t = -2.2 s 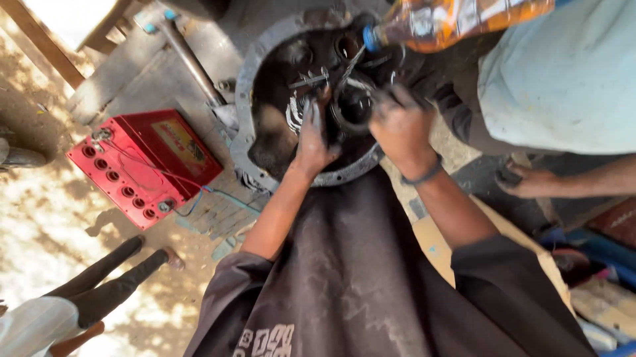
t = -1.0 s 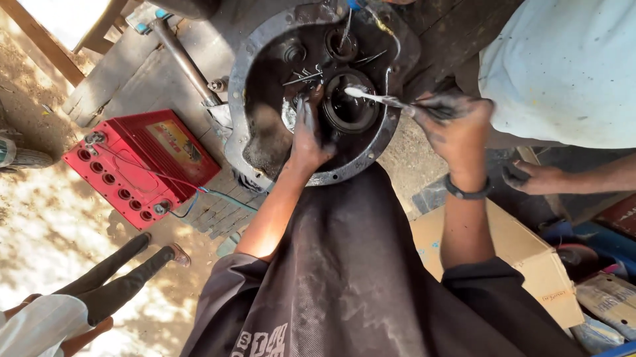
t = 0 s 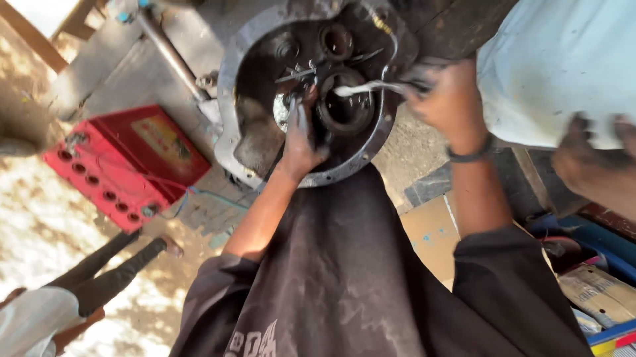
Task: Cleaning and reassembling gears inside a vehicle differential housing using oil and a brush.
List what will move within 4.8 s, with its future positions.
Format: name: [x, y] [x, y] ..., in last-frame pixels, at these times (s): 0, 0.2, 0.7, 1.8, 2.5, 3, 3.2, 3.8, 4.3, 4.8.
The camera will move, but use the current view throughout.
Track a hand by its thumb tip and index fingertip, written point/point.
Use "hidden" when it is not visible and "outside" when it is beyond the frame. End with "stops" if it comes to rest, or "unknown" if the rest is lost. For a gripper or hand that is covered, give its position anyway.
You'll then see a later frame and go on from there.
white toothbrush: [374, 86] [363, 87] hidden [361, 92] [336, 94] [336, 91] [343, 102] [335, 84] [342, 89] [341, 103]
round dark differential gear assembly: [344, 101] [343, 100] [338, 106] [345, 95] [339, 93] [332, 91] [337, 95] [333, 88] [340, 90] [339, 93]
left hand: [327, 140]/[307, 92] [325, 137]/[303, 98] [332, 143]/[313, 94] [340, 125]/[314, 80] [330, 131]/[311, 77] [326, 131]/[308, 84] [328, 136]/[307, 85] [333, 128]/[308, 78] [328, 126]/[309, 76] [324, 133]/[304, 86]
right hand: [405, 87]/[411, 76] [386, 82]/[392, 73] [382, 81]/[375, 69] [376, 113]/[378, 109] [348, 105]/[349, 110] [358, 126]/[365, 126] [359, 121]/[367, 124] [367, 115]/[370, 114] [352, 105]/[364, 108] [359, 120]/[365, 120]

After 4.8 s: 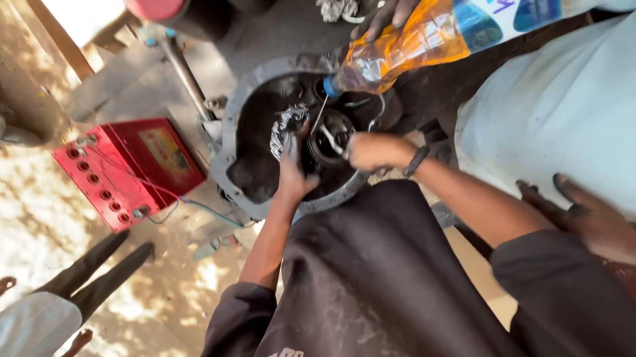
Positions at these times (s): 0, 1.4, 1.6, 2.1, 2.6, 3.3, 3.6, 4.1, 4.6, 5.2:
white toothbrush: [335, 144] [343, 135] [356, 166] [353, 140] [342, 139] [329, 150] [342, 143] [337, 157] [336, 153] [335, 152]
right hand: [350, 162]/[356, 162] [349, 146]/[361, 150] [367, 161]/[385, 170] [377, 148]/[384, 150] [357, 150]/[360, 146] [342, 145]/[344, 148] [352, 146]/[350, 139] [354, 163]/[343, 155] [352, 159]/[343, 151] [343, 159]/[331, 150]

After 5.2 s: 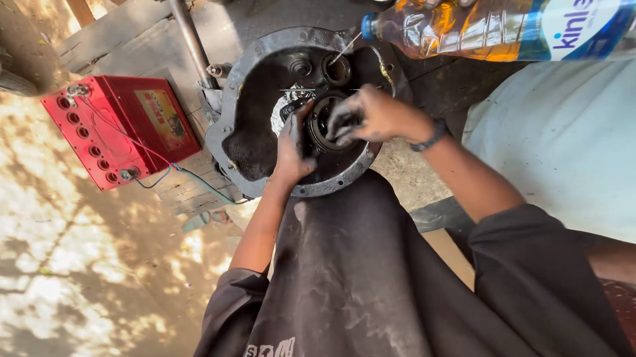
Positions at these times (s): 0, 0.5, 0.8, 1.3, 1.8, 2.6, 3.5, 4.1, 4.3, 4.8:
white toothbrush: [340, 129] [350, 132] [354, 133] [357, 111] [339, 127] [333, 133] [337, 122] [326, 128] [355, 136] [348, 147]
left hand: [318, 143]/[311, 102] [320, 145]/[309, 99] [324, 147]/[312, 104] [329, 162]/[307, 115] [311, 140]/[306, 107] [305, 136]/[303, 111] [315, 146]/[306, 115] [303, 133]/[309, 111] [319, 153]/[306, 113] [318, 154]/[306, 118]
right hand: [347, 138]/[336, 126] [357, 128]/[342, 128] [369, 119]/[358, 110] [375, 117]/[374, 103] [367, 129]/[348, 128] [365, 138]/[338, 142] [398, 105]/[382, 93] [389, 125]/[372, 114] [381, 139]/[371, 129] [367, 139]/[365, 133]

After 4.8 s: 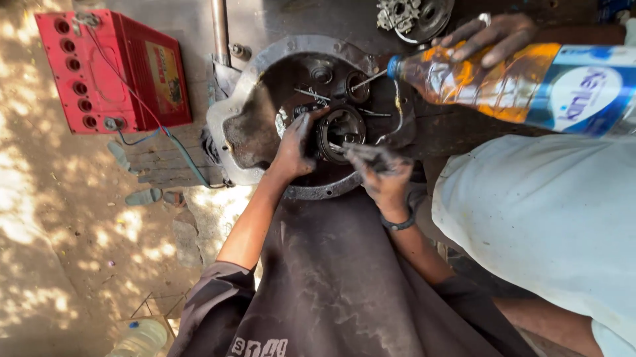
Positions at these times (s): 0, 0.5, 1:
white toothbrush: [352, 153] [369, 130] [386, 141]
right hand: [373, 151]/[372, 145] [414, 153]/[392, 143] [416, 167]/[417, 162]

